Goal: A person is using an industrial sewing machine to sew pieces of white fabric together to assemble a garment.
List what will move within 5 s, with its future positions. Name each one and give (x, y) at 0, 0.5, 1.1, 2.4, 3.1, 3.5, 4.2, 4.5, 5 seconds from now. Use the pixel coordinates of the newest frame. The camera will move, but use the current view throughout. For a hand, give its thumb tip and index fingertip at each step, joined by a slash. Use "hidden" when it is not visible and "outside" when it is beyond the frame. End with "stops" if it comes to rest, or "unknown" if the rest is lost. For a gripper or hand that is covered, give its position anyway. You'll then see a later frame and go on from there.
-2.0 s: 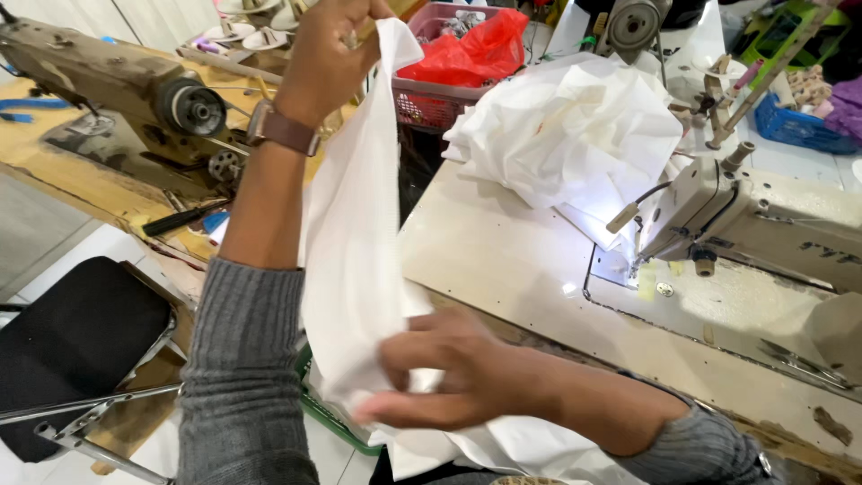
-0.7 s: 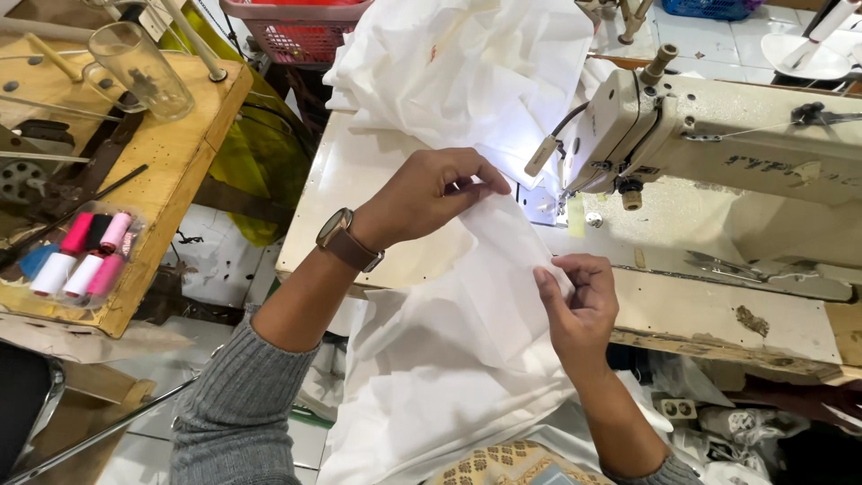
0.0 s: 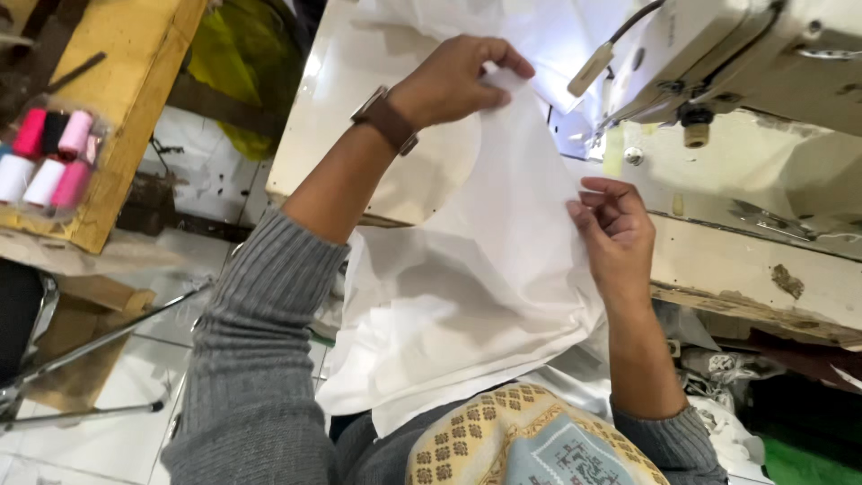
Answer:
white fabric garment panel: (478, 269) (475, 275) (468, 286) (463, 298) (477, 292) (518, 268) (519, 265) (526, 259) (529, 261)
left hand: (501, 97)/(528, 78) (507, 88)/(520, 76) (530, 138)/(548, 123) (522, 154)/(529, 156) (564, 169)/(560, 163) (579, 170)/(576, 151) (580, 186)/(595, 165) (590, 172)/(598, 149) (581, 171)/(595, 151)
right hand: (572, 204)/(587, 184) (580, 194)/(589, 179) (554, 185)/(584, 155) (571, 217)/(587, 217) (551, 250)/(553, 250) (587, 234)/(586, 231) (589, 223)/(585, 211) (596, 212)/(586, 203) (596, 212)/(581, 200)

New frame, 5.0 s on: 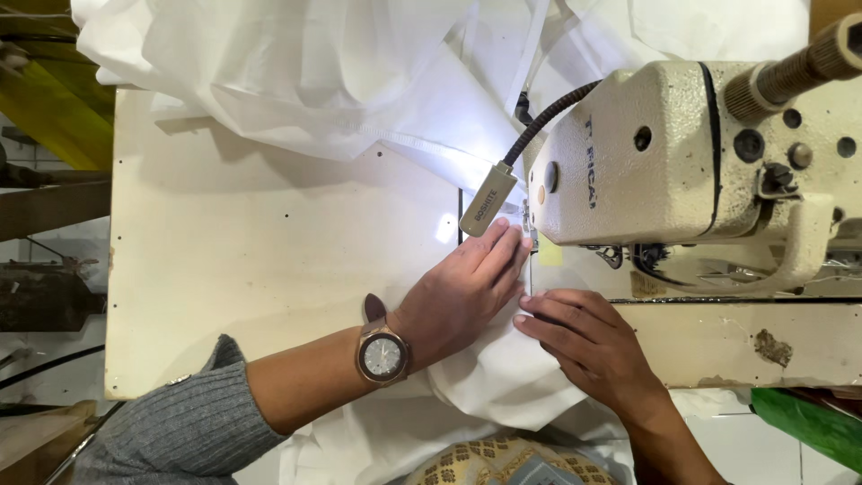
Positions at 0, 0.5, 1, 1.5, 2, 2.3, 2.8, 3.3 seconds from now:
white fabric garment panel: (471, 391) (469, 398) (465, 409) (420, 407) stops
long white fabric piece: (290, 74) (290, 74) (290, 74) (290, 74) (290, 74) (290, 74) (303, 86) outside
left hand: (514, 279)/(529, 244) (514, 277)/(526, 241) (512, 267)/(520, 245) (472, 130)/(494, 90) (519, 161)/(501, 133) (534, 145)/(523, 98) (492, 105)/(483, 75) outside
right hand: (541, 333)/(519, 320) (554, 323)/(520, 316) (569, 314)/(552, 306) (741, 277)/(731, 255) (627, 232)/(626, 175) (630, 223)/(639, 172) (646, 238)/(671, 193) outside

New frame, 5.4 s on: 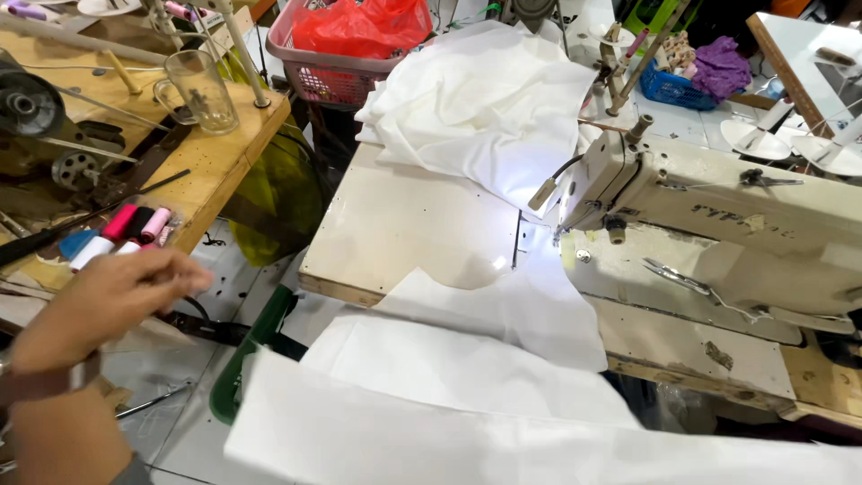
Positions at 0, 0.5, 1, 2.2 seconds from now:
long white fabric piece: hidden hidden (599, 379) (583, 404)
white fabric piece: (471, 101) (471, 101) (451, 27) (405, 277)
left hand: (198, 286)/(206, 292) (433, 111)/(443, 107) (356, 9)/(350, 17) (476, 203)/(473, 200)

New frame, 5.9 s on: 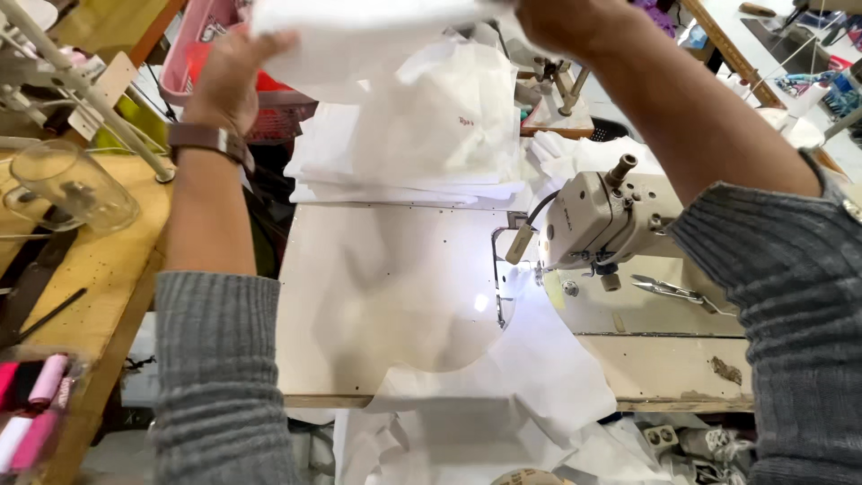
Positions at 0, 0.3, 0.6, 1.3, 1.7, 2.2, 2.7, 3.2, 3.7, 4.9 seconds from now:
white fabric garment panel: (485, 411) (485, 411) (485, 411) (463, 388) (427, 369) (428, 378) (416, 380) (416, 384) (459, 395) (486, 394)
long white fabric piece: (377, 34) (426, 156) (426, 156) (426, 156) (426, 156) hidden hidden hidden hidden hidden
white fabric piece: (384, 27) (437, 153) (437, 153) (437, 153) (437, 153) hidden hidden hidden hidden hidden
left hand: (301, 34)/(254, 24) (315, 185)/(308, 179) (441, 354)/(428, 328) (487, 353)/(477, 328) (435, 423)/(452, 389) (448, 450)/(468, 438) (435, 450)/(457, 433) (428, 457)/(455, 437) (527, 484)/(535, 439) (546, 332)/(559, 309)
right hand: outside (502, 138)/(475, 113) (628, 421)/(599, 404) outside/(510, 481) outside (540, 313)/(532, 308) (519, 337)/(512, 333) (477, 391)/(470, 391) (545, 452)/(538, 444) (589, 452)/(578, 445)

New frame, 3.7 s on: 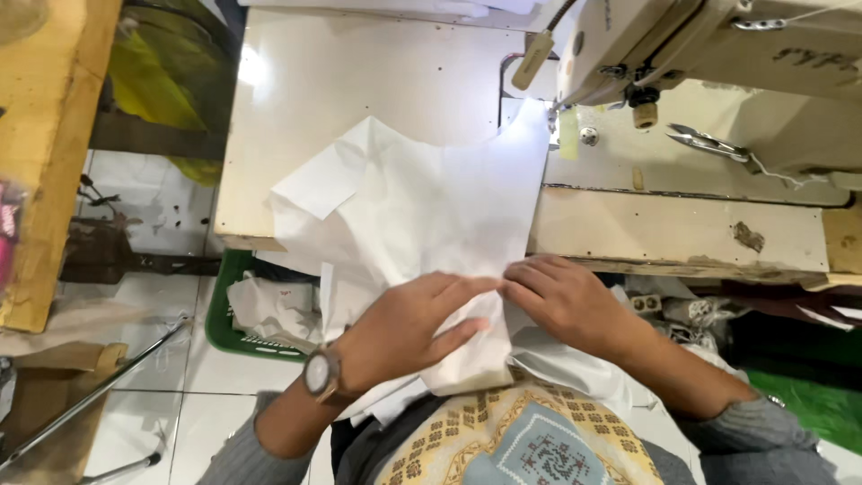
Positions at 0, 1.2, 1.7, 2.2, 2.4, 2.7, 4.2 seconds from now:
white fabric garment panel: (424, 236) (467, 231) (470, 228) (461, 207) (461, 195) (457, 177) (433, 169)
left hand: (484, 321)/(500, 280) (537, 179)/(557, 152) (539, 193)/(562, 169) (541, 198)/(559, 173) (537, 183)/(557, 160) (541, 154)/(556, 135) (457, 137)/(459, 74)
right hand: (512, 295)/(506, 289) (561, 299)/(549, 292) (559, 287)/(553, 282) (563, 261)/(558, 256) (561, 244)/(558, 238) (566, 222)/(559, 217) (573, 161)/(562, 146)

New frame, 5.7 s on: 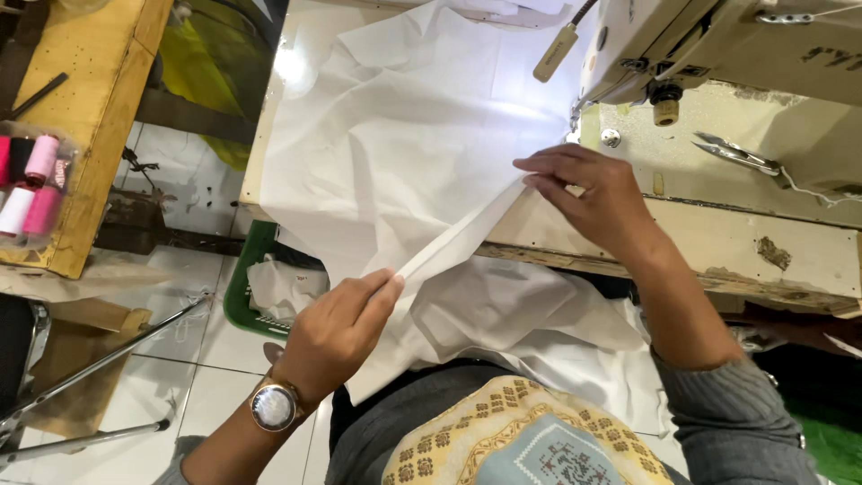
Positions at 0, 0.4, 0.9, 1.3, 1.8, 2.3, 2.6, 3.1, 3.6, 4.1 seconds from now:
white fabric garment panel: (411, 189) (389, 192) (414, 197) (442, 185) (443, 174) (443, 175) (444, 170) (447, 158) (454, 147) (462, 144)
left hand: (388, 287)/(398, 284) (381, 309)/(392, 305) (472, 346)/(484, 307) (547, 223)/(565, 182) (522, 239)/(569, 212) (520, 237)/(571, 211) (530, 223)/(571, 199) (539, 186)/(576, 166) (545, 146)/(557, 132) (557, 96)/(566, 86)
right hand: (525, 179)/(517, 167) (467, 226)/(452, 227) (526, 276)/(512, 267) (561, 304)/(552, 290) (562, 296)/(554, 282) (562, 291)/(554, 283) (568, 280)/(558, 271) (578, 246)/(567, 238) (582, 208)/(568, 194) (583, 156)/(568, 152)

